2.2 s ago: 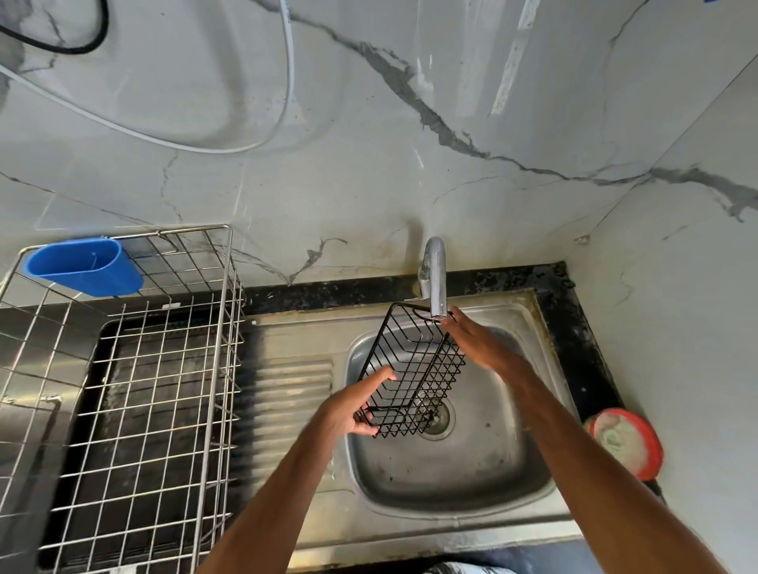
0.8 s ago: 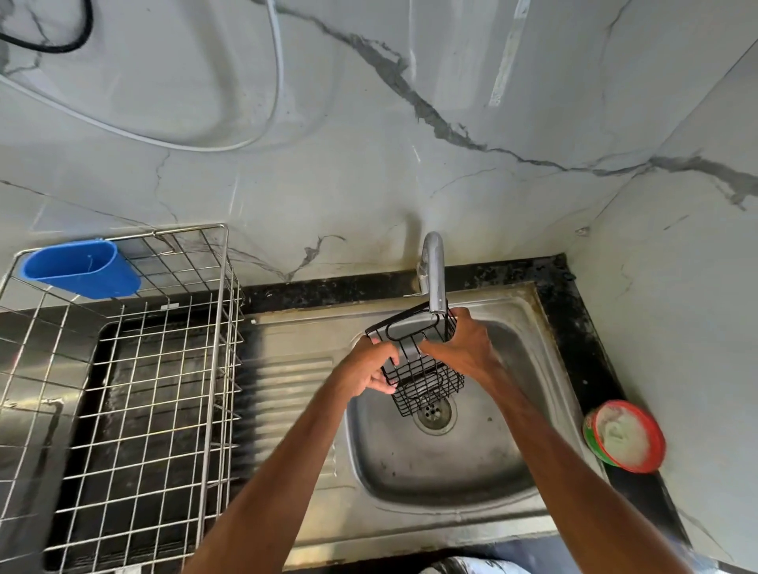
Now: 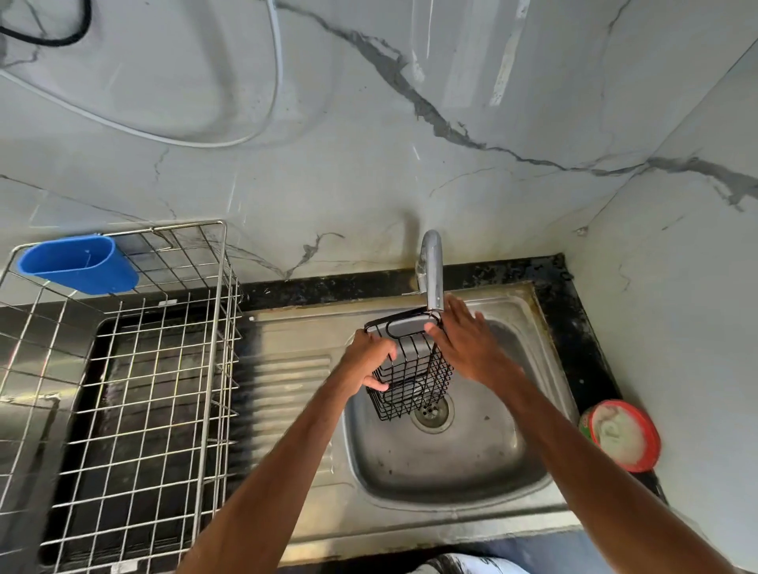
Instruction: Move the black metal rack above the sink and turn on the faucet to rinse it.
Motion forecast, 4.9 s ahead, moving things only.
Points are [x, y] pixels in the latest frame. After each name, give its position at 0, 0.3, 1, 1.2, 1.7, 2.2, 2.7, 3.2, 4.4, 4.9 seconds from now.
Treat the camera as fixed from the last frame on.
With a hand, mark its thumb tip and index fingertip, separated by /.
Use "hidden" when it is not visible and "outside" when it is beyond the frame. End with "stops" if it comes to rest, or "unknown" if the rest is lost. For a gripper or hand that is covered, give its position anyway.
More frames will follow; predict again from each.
black metal wire basket rack: [409, 365] [411, 358] [411, 363] [409, 364] [390, 344] [391, 347] [390, 345] [383, 340] [408, 346] [421, 352]
left hand: [394, 357]/[384, 346] [391, 345]/[392, 347] [381, 370]/[379, 357] [378, 373]/[378, 360] [359, 371]/[362, 358] [355, 374]/[358, 359] [351, 373]/[355, 356] [343, 366]/[349, 351] [397, 309]/[363, 308] [405, 329]/[383, 316]
right hand: [427, 324]/[441, 297] [385, 359]/[391, 320] [403, 303]/[420, 295] [416, 301]/[418, 302] [414, 309]/[411, 294] [407, 322]/[407, 301] [444, 323]/[441, 315] [424, 313]/[417, 304] [443, 337]/[458, 334] [455, 345]/[464, 349]

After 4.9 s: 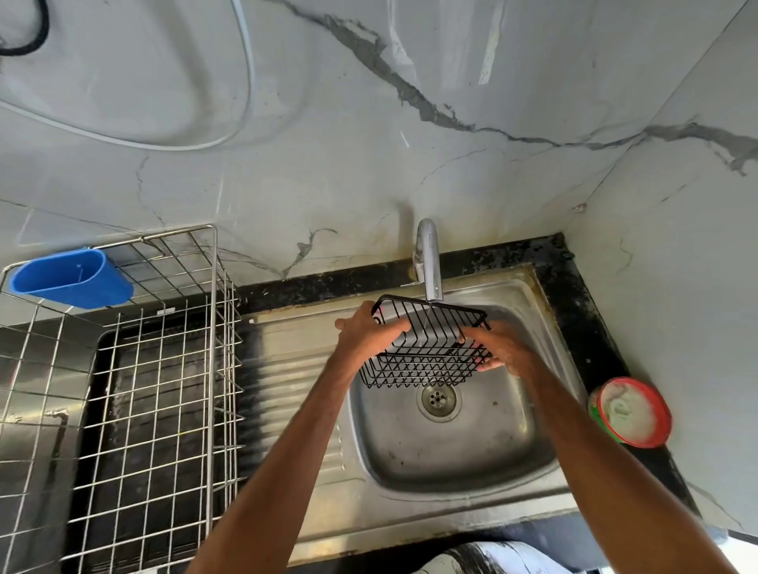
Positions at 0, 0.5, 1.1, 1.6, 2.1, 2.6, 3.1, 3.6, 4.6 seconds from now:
black metal wire basket rack: [424, 343] [415, 343] [402, 353] [409, 356] [423, 340] [426, 339] [413, 362] [437, 358] [441, 375]
left hand: [406, 321]/[383, 310] [393, 308]/[392, 321] [380, 317]/[375, 331] [368, 333]/[365, 341] [399, 330]/[380, 335] [416, 331]/[407, 337] [414, 335]/[387, 347] [411, 366]/[411, 353] [412, 366]/[409, 368]
right hand: [457, 333]/[467, 337] [448, 293]/[459, 291] [408, 324]/[416, 303] [441, 322]/[449, 319] [407, 325]/[450, 278] [403, 347]/[423, 297] [411, 323]/[423, 301] [479, 301]/[471, 330] [472, 324]/[484, 322]

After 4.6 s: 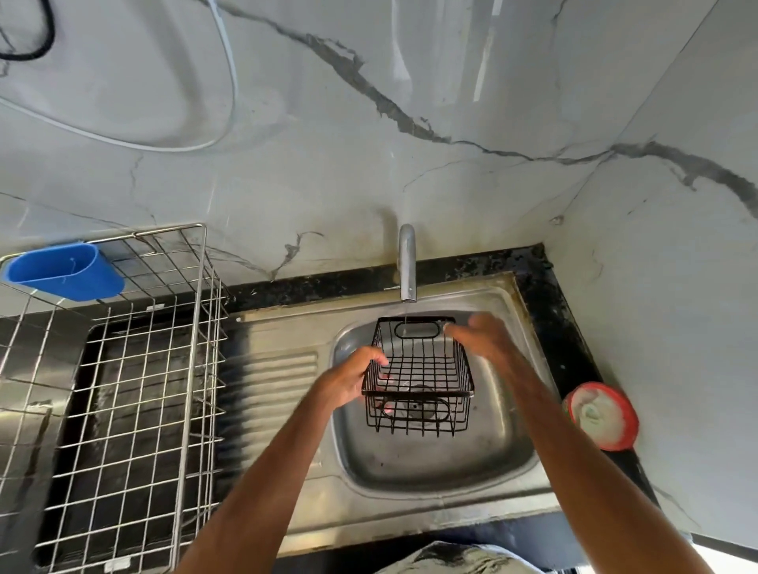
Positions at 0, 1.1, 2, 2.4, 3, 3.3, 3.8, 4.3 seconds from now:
black metal wire basket rack: [417, 375] [407, 374] [403, 378] [403, 368] [391, 372] [388, 366] [402, 370] [409, 378]
left hand: [389, 365]/[386, 367] [382, 352]/[377, 349] [380, 343]/[379, 347] [387, 339]/[383, 343] [376, 344]/[372, 344] [366, 342]/[368, 339] [375, 326]/[334, 346] [391, 329]/[357, 327]
right hand: [448, 326]/[461, 326] [415, 332]/[414, 334] [393, 333]/[400, 318] [430, 351]/[429, 339] [394, 326]/[399, 326] [421, 332]/[418, 333] [411, 322]/[406, 331] [403, 319]/[405, 328]

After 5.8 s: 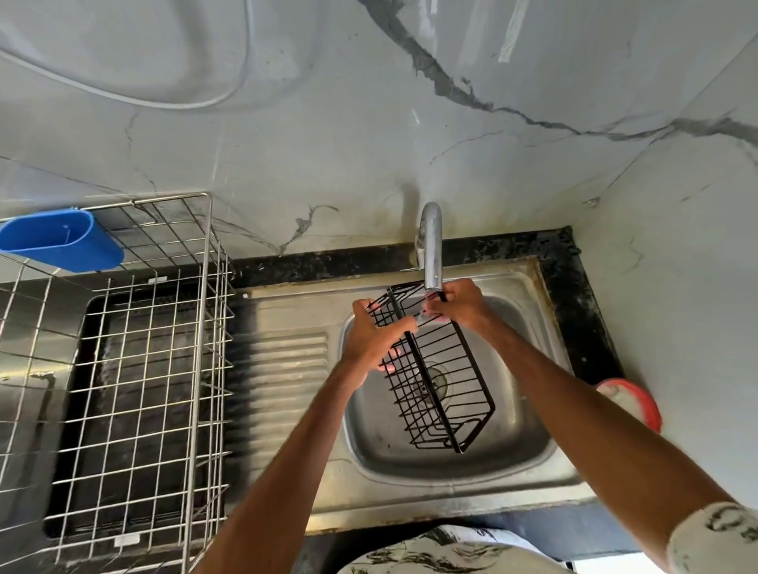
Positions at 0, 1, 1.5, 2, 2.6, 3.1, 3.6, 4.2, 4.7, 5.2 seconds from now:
black metal wire basket rack: [431, 368] [409, 332] [401, 327] [388, 301] [384, 311] [389, 315] [382, 311] [385, 324] [399, 336] [400, 325]
left hand: [424, 322]/[381, 308] [397, 310]/[356, 294] [396, 307]/[351, 286] [398, 304]/[340, 289] [363, 290]/[320, 272] [382, 287]/[333, 269] [368, 292]/[325, 271] [378, 331]/[332, 322] [390, 305]/[358, 317] [391, 313]/[351, 300]
right hand: [426, 308]/[428, 301] [411, 298]/[416, 292] [409, 310]/[413, 302] [433, 309]/[425, 317] [424, 289]/[421, 290] [414, 311]/[419, 311] [413, 333]/[414, 332] [426, 314]/[412, 319] [421, 298]/[415, 307] [417, 329]/[413, 328]

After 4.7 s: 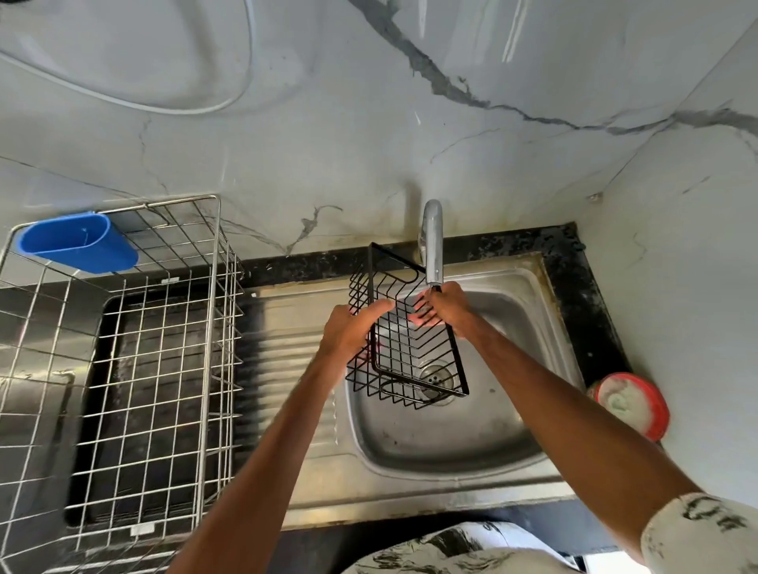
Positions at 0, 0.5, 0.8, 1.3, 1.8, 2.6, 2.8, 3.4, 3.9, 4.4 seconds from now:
black metal wire basket rack: [403, 331] [403, 320] [401, 315] [404, 316] [433, 342] [432, 347] [441, 345] [441, 331] [441, 316] [436, 313]
left hand: [392, 300]/[363, 314] [394, 308]/[355, 296] [397, 313]/[360, 295] [388, 311]/[359, 303] [403, 334]/[401, 329] [400, 344]/[402, 352] [403, 343]/[409, 349] [403, 329]/[399, 312] [405, 320]/[394, 297] [397, 324]/[393, 296]
right hand: [424, 295]/[418, 304] [420, 325]/[416, 325] [418, 304]/[416, 308] [450, 354]/[441, 348] [417, 344]/[431, 305] [403, 336]/[417, 304] [396, 340]/[416, 298] [405, 332]/[412, 295] [414, 324]/[432, 291] [417, 324]/[434, 291]

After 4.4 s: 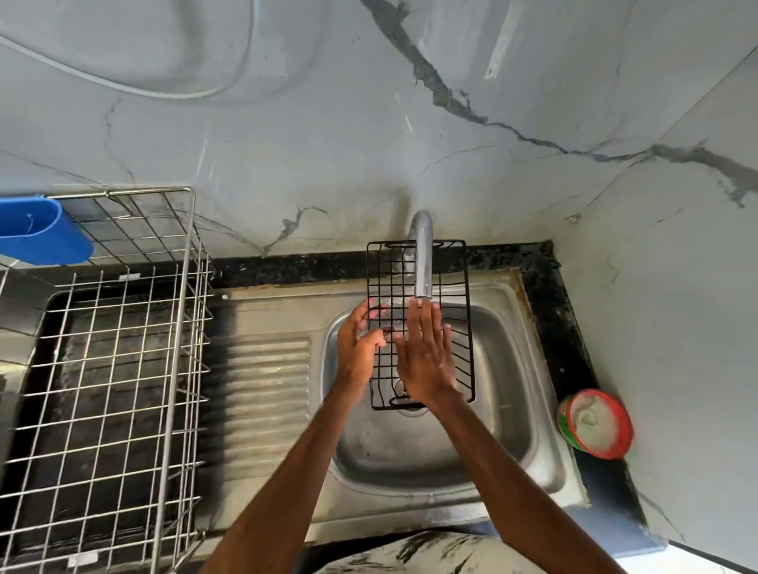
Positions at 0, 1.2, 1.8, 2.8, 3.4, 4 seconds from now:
black metal wire basket rack: [419, 325] [407, 318] [415, 326] [396, 322] [393, 314] [390, 312]
left hand: [380, 335]/[376, 305] [373, 330]/[368, 299] [389, 316]/[379, 307] [367, 348]/[364, 335] [368, 341]/[364, 328] [364, 339]/[360, 329]
right hand: [400, 336]/[418, 303] [437, 326]/[467, 307] [445, 339]/[437, 324] [417, 325]/[410, 309] [414, 320]/[403, 313] [414, 332]/[402, 331]

